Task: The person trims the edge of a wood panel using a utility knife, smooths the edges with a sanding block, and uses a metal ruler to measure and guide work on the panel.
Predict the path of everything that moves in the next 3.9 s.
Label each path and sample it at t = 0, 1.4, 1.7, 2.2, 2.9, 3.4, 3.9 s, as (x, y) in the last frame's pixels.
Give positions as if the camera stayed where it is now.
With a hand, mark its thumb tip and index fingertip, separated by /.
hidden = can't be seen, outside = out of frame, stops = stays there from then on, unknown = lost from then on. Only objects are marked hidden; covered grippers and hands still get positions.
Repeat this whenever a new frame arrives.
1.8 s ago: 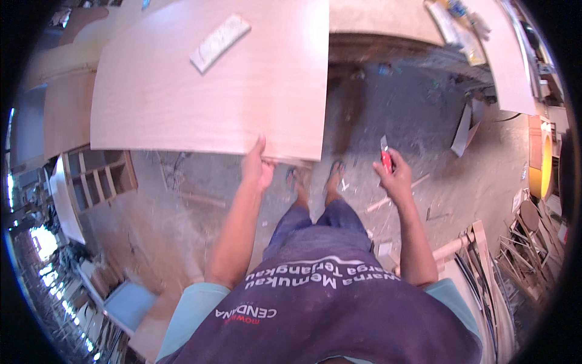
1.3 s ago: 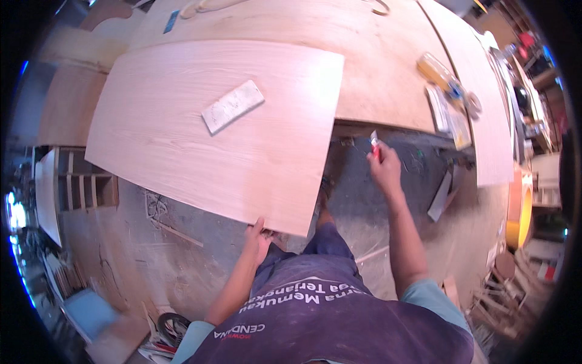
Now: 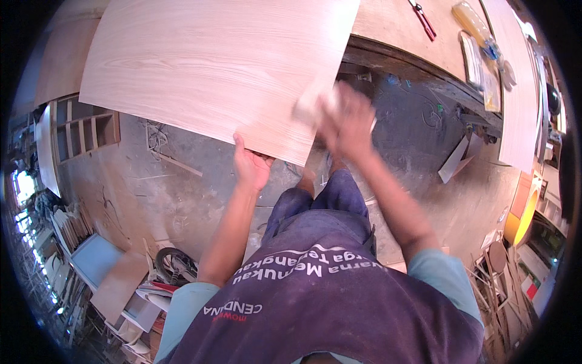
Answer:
large light wood-grain panel: (223, 64) (229, 23) (229, 24) (238, 35) (245, 39) (250, 46) (249, 44)
white rectangular sanding block: (326, 107) (341, 14) (356, 8) (328, 81) (332, 164) (322, 156) (313, 137)
left hand: (235, 134)/(256, 126) (222, 162)/(243, 153) (224, 162)/(243, 154) (241, 132)/(262, 128) (261, 113)/(276, 121) (256, 114)/(261, 127) (245, 138)/(245, 149)
right hand: (319, 125)/(321, 101) (329, 28)/(332, 7) (340, 17)/outside (323, 105)/(322, 78) (341, 156)/(349, 147) (330, 153)/(343, 148) (322, 136)/(336, 141)

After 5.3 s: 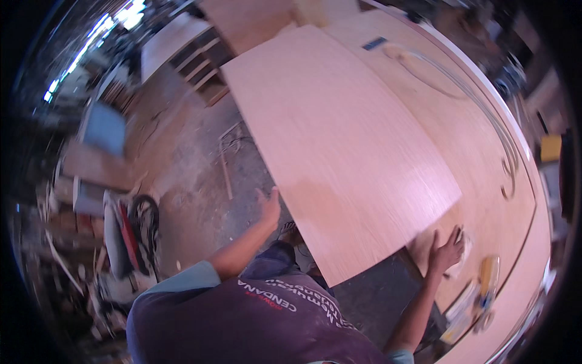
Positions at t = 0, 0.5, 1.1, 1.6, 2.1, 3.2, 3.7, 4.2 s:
large light wood-grain panel: (341, 150) (328, 133) (324, 125) (316, 114) (303, 101) (328, 120) (326, 97) (323, 96)
left hand: (275, 189)/(262, 187) (283, 186)/(281, 182) (269, 157)/(271, 156) (262, 111)/(254, 98) (253, 70)/(243, 62) (231, 115)/(235, 126) (240, 118)/(237, 126) (254, 135)/(244, 136)
right hand: (434, 234)/(454, 227) (350, 248)/(365, 233) (363, 246)/(378, 236) (376, 169)/(392, 164) (388, 174)/(405, 178) (394, 104)/(400, 111) (352, 56)/(358, 55) (338, 46)/(348, 46)

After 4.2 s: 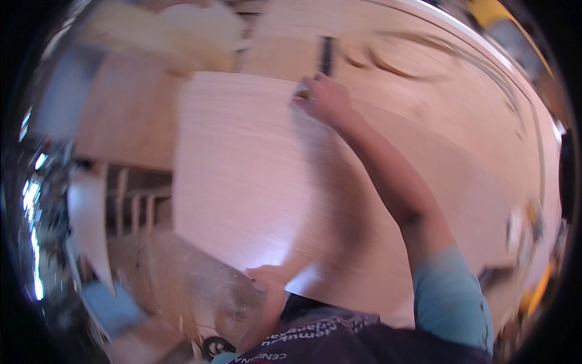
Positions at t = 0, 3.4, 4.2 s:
large light wood-grain panel: (323, 187) (559, 139) (530, 262)
right hand: (296, 98)/(307, 87) (497, 239)/(490, 238) (441, 227)/(437, 222)

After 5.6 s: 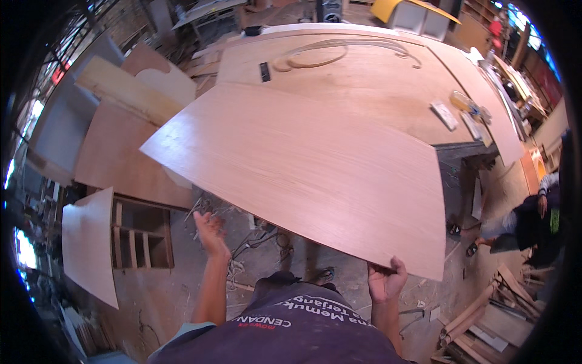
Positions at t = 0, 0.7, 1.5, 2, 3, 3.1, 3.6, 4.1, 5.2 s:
large light wood-grain panel: (314, 168) (301, 167) (313, 156) (317, 149) (303, 144) stops
left hand: (198, 215)/(209, 211) (225, 193)/(227, 198) (303, 200)/(291, 179) (331, 222)/(315, 203) (306, 209)/(281, 211) (303, 199)/(278, 202) (297, 190)/(273, 194) (308, 244)/(289, 257) (326, 174)/(313, 170)
right hand: (395, 257)/(389, 245) (346, 260)/(340, 255) (379, 241)/(375, 239) (371, 230)/(369, 227) (409, 126)/(409, 121) (406, 121)/(407, 118) (406, 121)/(406, 120) (410, 124)/(410, 119) (411, 125)/(412, 117)

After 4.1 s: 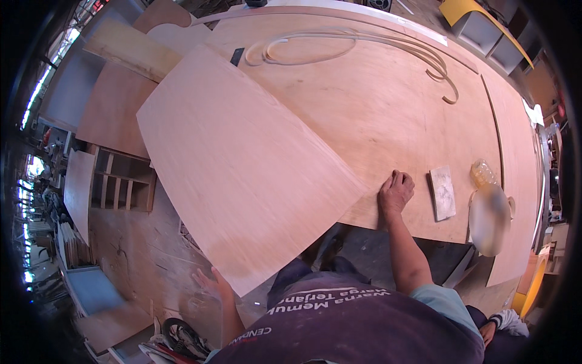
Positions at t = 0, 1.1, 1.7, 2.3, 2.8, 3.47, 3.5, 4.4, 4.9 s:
large light wood-grain panel: (241, 168) (241, 168) (236, 161) (234, 154) (237, 158) (244, 164) (244, 164) (242, 156) (270, 161)
flat dark metal blade: (236, 57) (236, 57) (236, 57) (236, 57) (240, 60) (274, 67) (276, 67) (324, 105) (349, 200)
left hand: (214, 268)/(198, 271) (241, 216)/(228, 207) (253, 285)/(266, 287) (235, 300)/(239, 275) (229, 303)/(240, 290) (230, 297)/(247, 285) (232, 297)/(247, 284) (280, 277)/(288, 284) (318, 205)/(322, 206)
right hand: (391, 179)/(395, 172) (388, 185)/(395, 174) (408, 144)/(413, 131) (268, 74)/(265, 69) (241, 60)/(234, 59) (284, 67)/(271, 70) (287, 69)/(275, 70) (329, 110)/(331, 109) (362, 211)/(362, 210)

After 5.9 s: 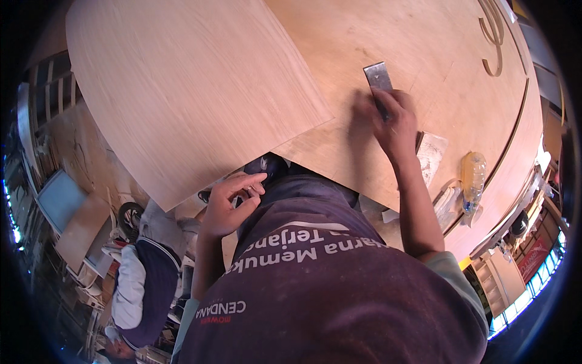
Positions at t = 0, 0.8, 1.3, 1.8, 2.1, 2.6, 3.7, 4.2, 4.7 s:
large light wood-grain panel: (191, 82) (189, 85) (193, 48) (247, 36) (290, 92) stops
flat dark metal blade: (382, 91) (382, 107) (396, 113) (425, 179) (373, 227) (293, 225) (277, 218) (290, 200) (288, 199)
left hand: (255, 197)/(264, 177) (133, 179)/(133, 183) (143, 168)/(151, 164) (214, 156)/(222, 148) (266, 156)/(269, 153) (293, 124)/(306, 106) (329, 159)/(347, 165) (324, 152)/(342, 154) (322, 156)/(339, 157)
right hand: (365, 105)/(374, 92) (376, 88)/(395, 73) (384, 97)/(391, 97) (426, 157)/(427, 146) (380, 208)/(388, 202) (300, 204)/(308, 200) (281, 201)/(290, 202) (295, 178)/(304, 179) (297, 178)/(306, 178)

